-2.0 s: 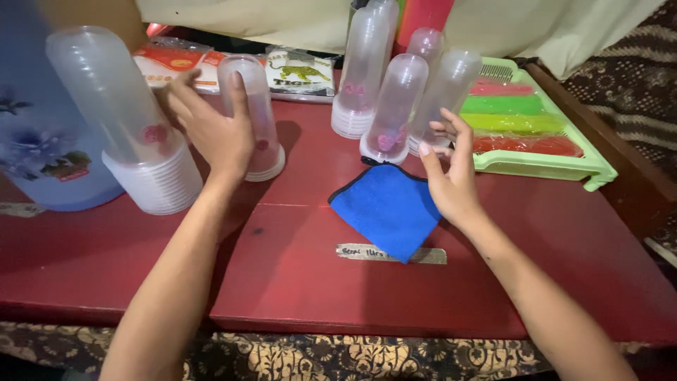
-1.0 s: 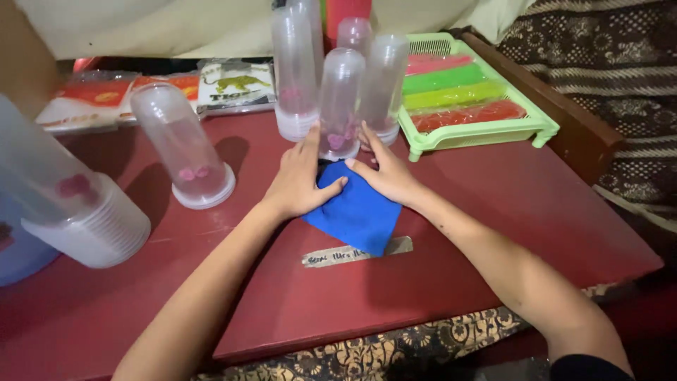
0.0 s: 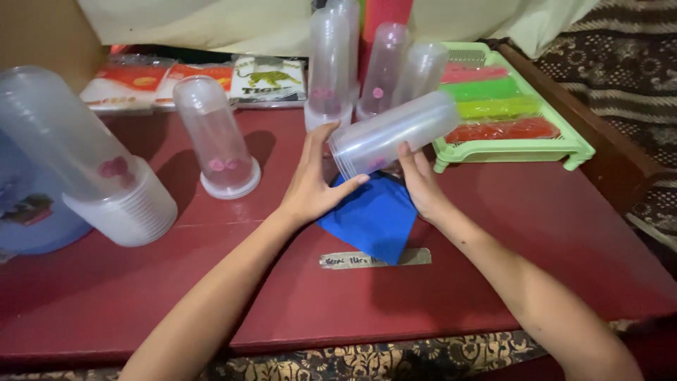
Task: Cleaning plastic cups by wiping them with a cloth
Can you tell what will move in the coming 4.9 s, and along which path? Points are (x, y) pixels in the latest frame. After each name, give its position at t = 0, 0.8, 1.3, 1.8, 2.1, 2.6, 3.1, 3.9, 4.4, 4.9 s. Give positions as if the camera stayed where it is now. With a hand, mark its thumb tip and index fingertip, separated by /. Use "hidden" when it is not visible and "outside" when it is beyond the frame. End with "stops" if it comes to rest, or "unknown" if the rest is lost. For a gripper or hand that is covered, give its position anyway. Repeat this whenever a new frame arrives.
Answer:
blue cloth with black trim: (373, 217) (373, 217) (373, 217) (373, 217) (373, 217) (373, 217) (373, 217) (373, 217) (373, 217) (339, 240)
clear plastic cup: (397, 132) (394, 135) (488, 100) (361, 180) (371, 204) (371, 217) (367, 220) (394, 132) (372, 138) (304, 135)
short stack of clear plastic cups: (389, 135) (383, 137) (355, 122) (334, 87) (334, 86) (357, 110) (362, 95) stops
left hand: (367, 181)/(338, 122) (341, 155)/(332, 132) (306, 138)/(308, 127) (328, 140)/(297, 129) (338, 148)/(304, 129) (356, 177)/(332, 148) (351, 174)/(337, 153) (361, 177)/(347, 136) (387, 185)/(355, 109) (262, 96)/(298, 101)
right hand: (400, 144)/(392, 132) (398, 139)/(393, 132) (484, 114)/(463, 99) (389, 168)/(348, 188) (391, 176)/(353, 225) (393, 194)/(356, 234) (390, 195)/(347, 229) (421, 138)/(369, 134) (411, 142)/(363, 147) (348, 302)/(315, 229)

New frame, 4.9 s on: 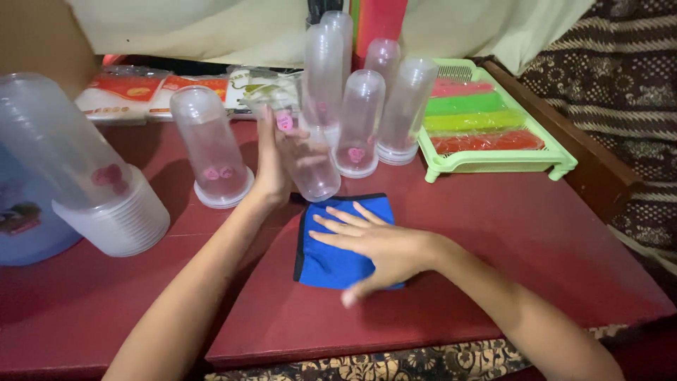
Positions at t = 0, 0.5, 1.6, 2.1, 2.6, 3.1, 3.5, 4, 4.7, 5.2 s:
blue cloth with black trim: (341, 246) (383, 158) (384, 177) (381, 175) (385, 171) (390, 169) (390, 173) (390, 172) (387, 175) (392, 174)
clear plastic cup: (300, 146) (262, 110) (361, 166) (360, 162) (362, 162) (369, 163) (366, 165) stops
left hand: (261, 108)/(294, 113) (219, 84)/(269, 88) (365, 166)/(345, 140) (350, 164)/(332, 131) (351, 156)/(344, 127) (355, 157)/(350, 133) (378, 172)/(353, 143) (340, 155)/(345, 137) (339, 158)/(342, 140) (346, 166)/(357, 157)
right hand: (346, 311)/(312, 238) (404, 136)/(385, 141) (392, 182)/(392, 137) (382, 167)/(397, 127) (390, 160)/(405, 122) (405, 152)/(416, 119) (397, 158)/(410, 121) (401, 154)/(412, 122) (396, 159)/(406, 130) (403, 154)/(400, 125)

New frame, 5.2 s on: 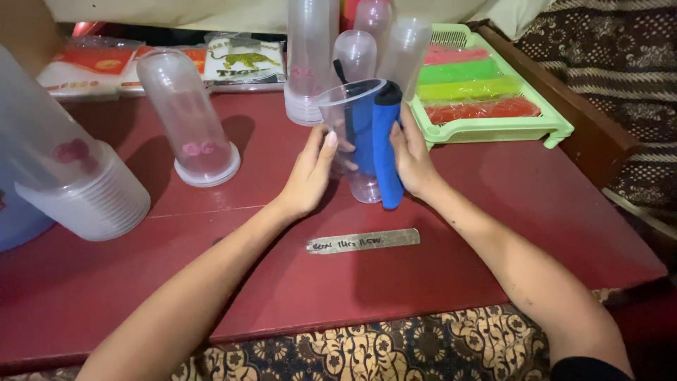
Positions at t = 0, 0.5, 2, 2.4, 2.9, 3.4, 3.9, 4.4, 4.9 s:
blue cloth with black trim: (382, 142) (380, 143) (371, 151) (370, 152) (371, 150) (371, 154) (370, 156) (376, 152) (375, 154)
left hand: (333, 136)/(344, 128) (329, 135)/(340, 132) (336, 144)/(327, 119) (335, 143)/(329, 123) (324, 141)/(317, 116) (321, 137)/(334, 134) (349, 150)/(325, 122) (361, 154)/(331, 118) (354, 152)/(331, 123)
right hand: (394, 123)/(389, 92) (388, 125)/(382, 95) (374, 141)/(378, 103) (374, 140)/(377, 104) (367, 145)/(383, 100) (368, 148)/(379, 104) (371, 156)/(385, 100) (373, 143)/(390, 100) (371, 145)/(389, 98)

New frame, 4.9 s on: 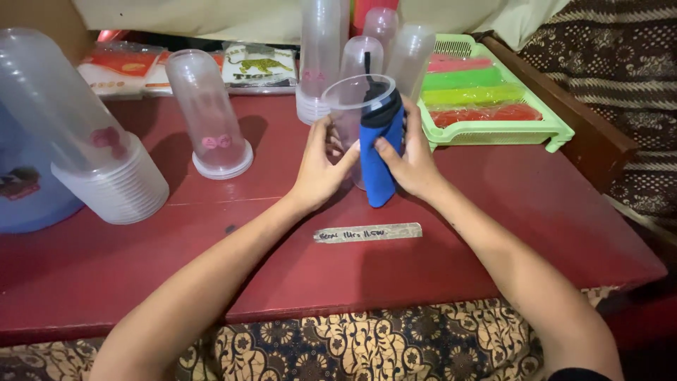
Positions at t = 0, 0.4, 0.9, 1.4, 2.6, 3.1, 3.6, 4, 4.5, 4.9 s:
blue cloth with black trim: (380, 146) (378, 148) (365, 143) (400, 112) (372, 129) (375, 131) (372, 132) (340, 155) (330, 170) (323, 178)
clear plastic cup: (358, 130) (358, 130) (343, 133) (340, 127) (343, 145) (332, 160) (339, 173) (353, 138) (349, 115) (350, 112)
left hand: (360, 145)/(339, 118) (353, 138)/(339, 116) (333, 127)/(334, 126) (360, 136)/(313, 104) (367, 174)/(354, 115) (357, 158)/(358, 119) (359, 146)/(361, 141) (357, 120)/(373, 135) (327, 123)/(355, 141) (332, 118)/(365, 139)
right hand: (375, 137)/(393, 94) (377, 137)/(392, 97) (364, 145)/(385, 92) (421, 107)/(432, 75) (383, 140)/(378, 89) (389, 161)/(374, 97) (386, 155)/(373, 103) (351, 223)/(312, 187) (340, 210)/(317, 187) (338, 205)/(313, 187)

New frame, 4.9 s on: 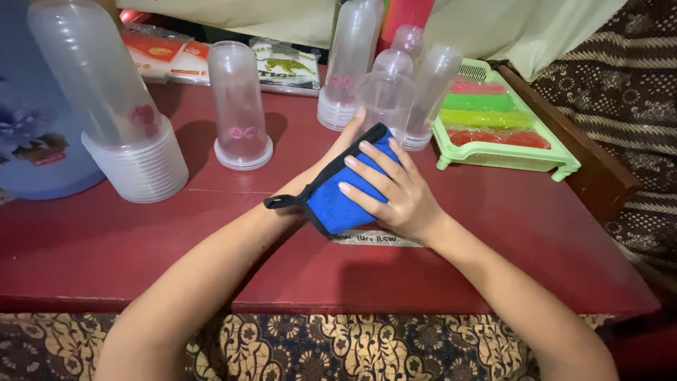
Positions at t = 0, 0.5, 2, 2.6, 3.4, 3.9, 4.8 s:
blue cloth with black trim: (351, 182) (403, 150) (363, 209) stops
clear plastic cup: (379, 122) (363, 137) (418, 122) (378, 133) (374, 111) (399, 114) (405, 127)
left hand: (358, 125)/(385, 149) (353, 114)/(360, 129) (366, 128)/(382, 109) (342, 79)/(384, 90) (345, 91)/(367, 90) (356, 96)/(372, 92) (368, 134)/(371, 92)
right hand: (360, 210)/(338, 190) (411, 160)/(429, 128) (451, 134)/(387, 166) (386, 149)/(412, 101) (407, 139)/(408, 111) (417, 151)/(419, 102) (450, 127)/(431, 95)

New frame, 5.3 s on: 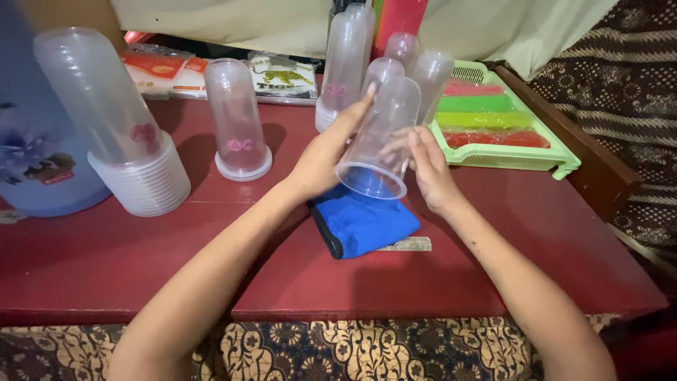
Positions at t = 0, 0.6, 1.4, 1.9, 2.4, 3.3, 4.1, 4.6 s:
clear plastic cup: (382, 138) (378, 78) (212, 48) (237, 110) stops
short stack of clear plastic cups: (380, 90) (380, 90) (380, 90) (380, 90) (380, 90) (404, 105) stops
left hand: (374, 144)/(379, 86) (372, 131)/(347, 81) (214, 38)/(140, 3) (263, 55)/(170, 28) (343, 133)/(342, 96) (360, 162)/(343, 113) (363, 159)/(332, 117) (355, 144)/(333, 123)
right hand: (413, 133)/(394, 132) (420, 127)/(424, 102) (406, 135)/(386, 142) (407, 136)/(387, 142) (406, 139)/(398, 131) (373, 111)/(416, 97) (378, 95)/(413, 102) (388, 92)/(418, 90)

